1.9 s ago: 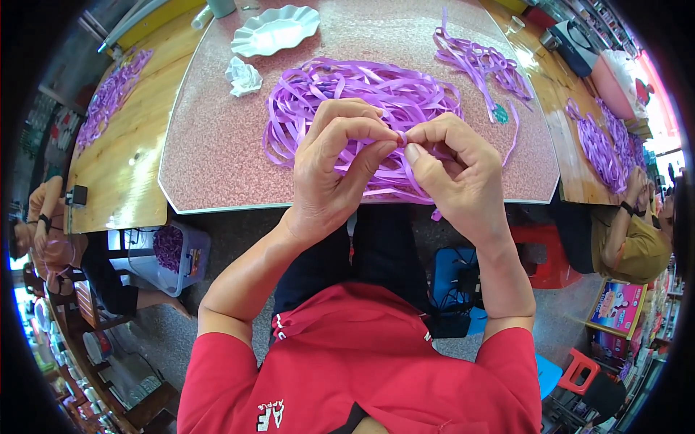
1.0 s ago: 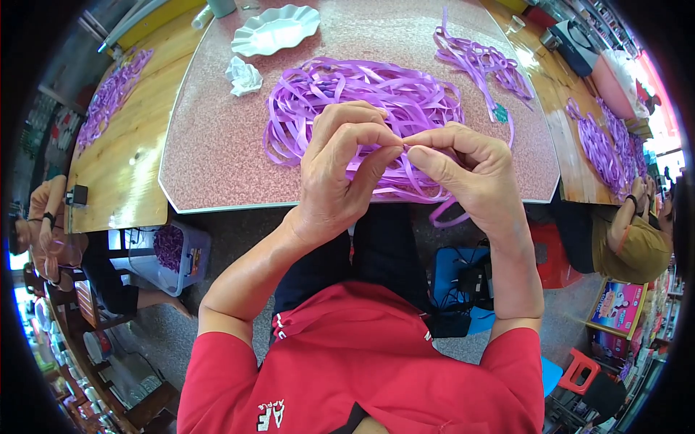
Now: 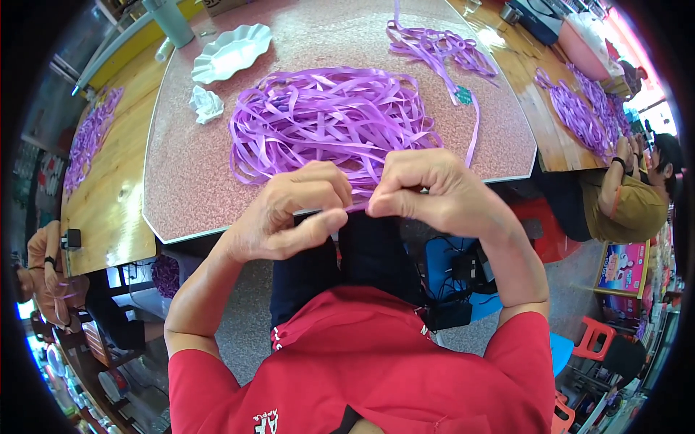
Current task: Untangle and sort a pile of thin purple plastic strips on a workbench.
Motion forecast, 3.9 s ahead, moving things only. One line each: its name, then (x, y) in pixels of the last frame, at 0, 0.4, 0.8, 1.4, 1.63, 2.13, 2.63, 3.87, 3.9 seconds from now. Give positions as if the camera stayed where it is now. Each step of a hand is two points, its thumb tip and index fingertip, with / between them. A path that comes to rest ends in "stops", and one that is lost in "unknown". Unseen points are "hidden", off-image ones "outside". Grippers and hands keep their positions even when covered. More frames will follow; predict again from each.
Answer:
thin purple ribbon strip: (434, 193) (420, 138) (385, 149) (354, 131) (341, 124) (348, 117) (357, 122) (370, 109) (370, 118)
left hand: (340, 219)/(324, 222) (238, 135)/(250, 157) (355, 162)/(357, 108) (242, 147)/(249, 144) (194, 147)/(200, 155) (166, 149)/(170, 149) (432, 205)/(447, 183) (193, 107)/(214, 93) (197, 107)/(219, 93)
right hand: (381, 210)/(382, 205) (439, 156)/(425, 143) (404, 153)/(390, 155) (467, 141)/(458, 138) (491, 138)/(485, 136) (514, 125)/(506, 122) (501, 147)/(496, 123) (557, 145)/(552, 134) (558, 143)/(552, 133)

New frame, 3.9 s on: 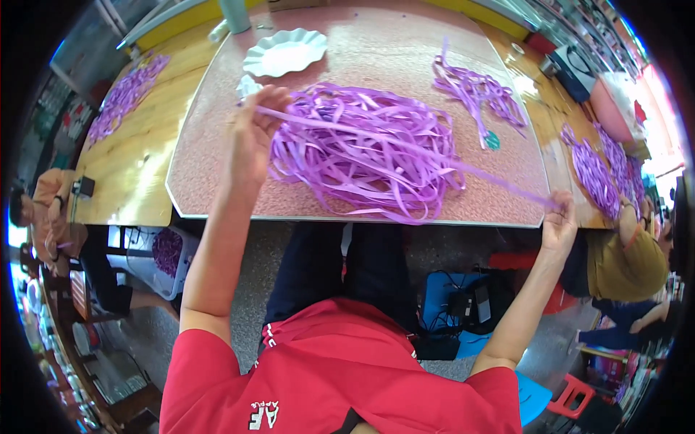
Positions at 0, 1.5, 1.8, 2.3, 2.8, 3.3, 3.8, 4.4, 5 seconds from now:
thin purple ribbon strip: (404, 145) (401, 157) (401, 162) (404, 163) (407, 161) (404, 169) (405, 176) (396, 162) (392, 130)
left hand: (247, 96)/(270, 88) (386, 158)/(389, 146) (387, 161)/(391, 155) (397, 168)/(397, 161) (398, 168)/(397, 157) (398, 178)/(396, 170) (399, 179)/(398, 174) (389, 168)/(389, 161) (345, 126)/(341, 123)
right hand: (570, 198)/(567, 188) (422, 160)/(415, 141) (415, 164)/(408, 148) (414, 169)/(412, 155) (416, 165)/(414, 152) (413, 179)/(410, 163) (415, 183)/(416, 172) (403, 171)/(400, 157) (442, 134)/(438, 128)

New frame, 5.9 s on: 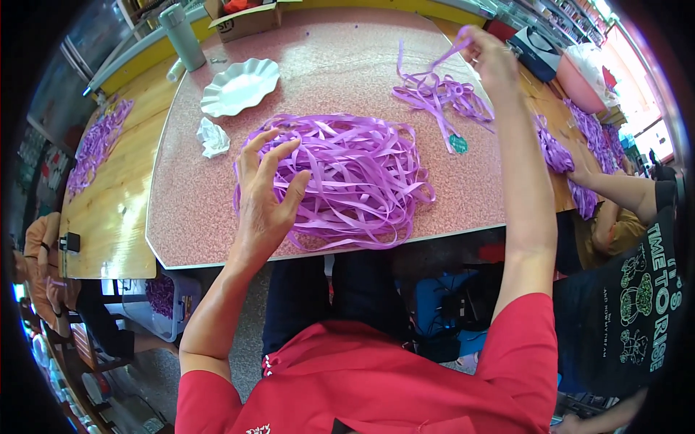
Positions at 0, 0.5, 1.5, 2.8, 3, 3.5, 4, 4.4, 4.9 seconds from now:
thin purple ribbon strip: (443, 60) (426, 157) (400, 138) (409, 163) (405, 169) (405, 193) (390, 187) (385, 184) (389, 194)
left hand: (307, 174)/(300, 141) (419, 191)/(420, 156) (271, 98)/(267, 96) (362, 188)/(354, 190) (357, 181)/(359, 186) (371, 191)/(369, 198) (352, 209)/(347, 203) (354, 175)/(375, 187) (362, 188)/(359, 200)
right hand: (471, 34)/(467, 36) (458, 128)/(444, 116) (393, 141)/(395, 135) (382, 199)/(375, 195) (384, 188)/(383, 183) (386, 200)/(383, 193) (403, 184)/(395, 173) (401, 178)/(395, 167) (381, 198)/(377, 189)

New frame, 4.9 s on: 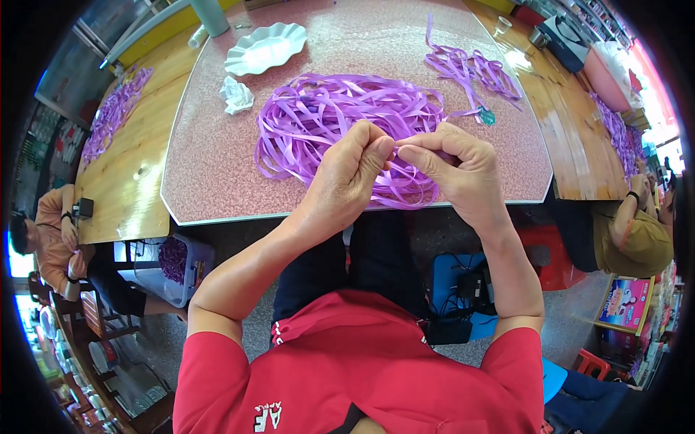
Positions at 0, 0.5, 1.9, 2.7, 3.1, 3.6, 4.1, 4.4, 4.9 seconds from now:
thin purple ribbon strip: (418, 150) (416, 150) (457, 136) (460, 135) (461, 131) (456, 137) (460, 137) (459, 133) (447, 163)
left hand: (391, 141)/(386, 155) (390, 135)/(397, 174) (387, 168)/(384, 160) (387, 159)/(385, 148) (389, 158)/(386, 148) (384, 152)/(392, 145) (386, 151)/(381, 139) (393, 151)/(384, 142) (397, 158)/(388, 145)
right hand: (409, 153)/(406, 145) (413, 158)/(412, 148) (399, 151)/(393, 156) (402, 161)/(404, 155) (406, 154)/(402, 151) (416, 143)/(403, 153) (411, 142)/(398, 144) (406, 155)/(402, 144) (410, 162)/(409, 153)

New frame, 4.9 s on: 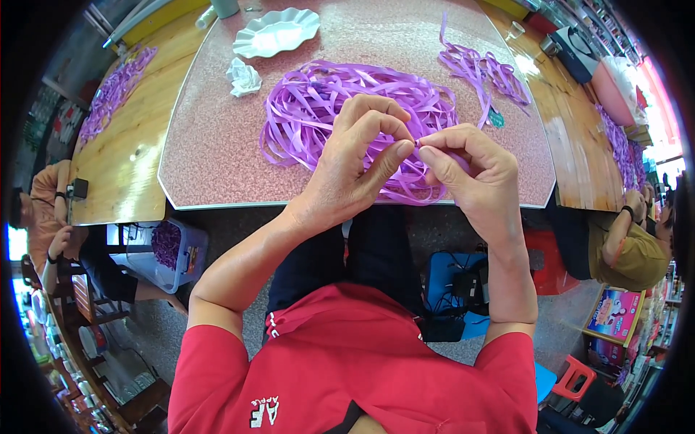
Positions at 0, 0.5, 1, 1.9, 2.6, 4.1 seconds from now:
thin purple ribbon strip: (462, 161) (464, 163) (482, 138) (492, 168) (467, 118) (373, 149)
left hand: (412, 152)/(403, 138) (409, 149)/(401, 136) (400, 165)/(413, 151) (491, 202)/(519, 143) (321, 93)/(322, 89) (337, 106)/(356, 149)
right hand: (424, 157)/(424, 147) (422, 158)/(420, 143) (423, 167)/(420, 164) (581, 158)/(559, 155) (598, 155)/(590, 147) (393, 162)/(391, 151)

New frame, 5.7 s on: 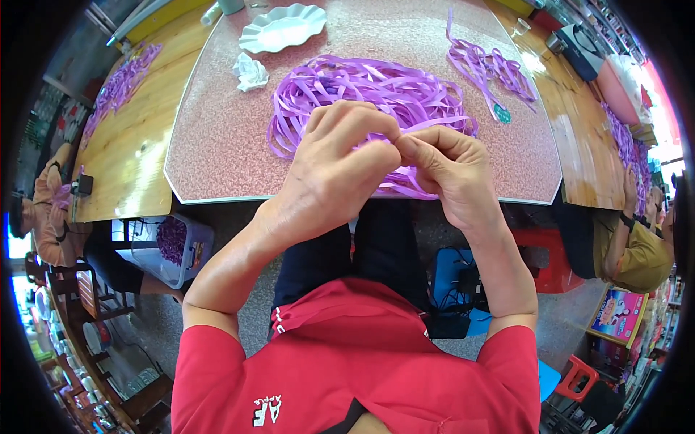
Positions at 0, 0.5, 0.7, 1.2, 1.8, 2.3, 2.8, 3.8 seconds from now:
thin purple ribbon strip: (404, 163) (393, 136) (394, 136) (395, 131) (409, 135) (401, 127) (408, 141) (396, 118)
left hand: (384, 163)/(388, 159) (372, 118)/(387, 122) (385, 138)/(390, 127) (391, 138)/(384, 134) (388, 132)/(393, 120) (391, 136)/(385, 124) (393, 142)/(393, 133) (400, 164)/(396, 148)
right hand: (406, 141)/(399, 149) (404, 148)/(406, 136) (408, 148)/(404, 134) (410, 136)/(411, 129) (424, 122)/(412, 134) (414, 133)/(407, 124) (417, 144)/(413, 137) (421, 163)/(420, 162)

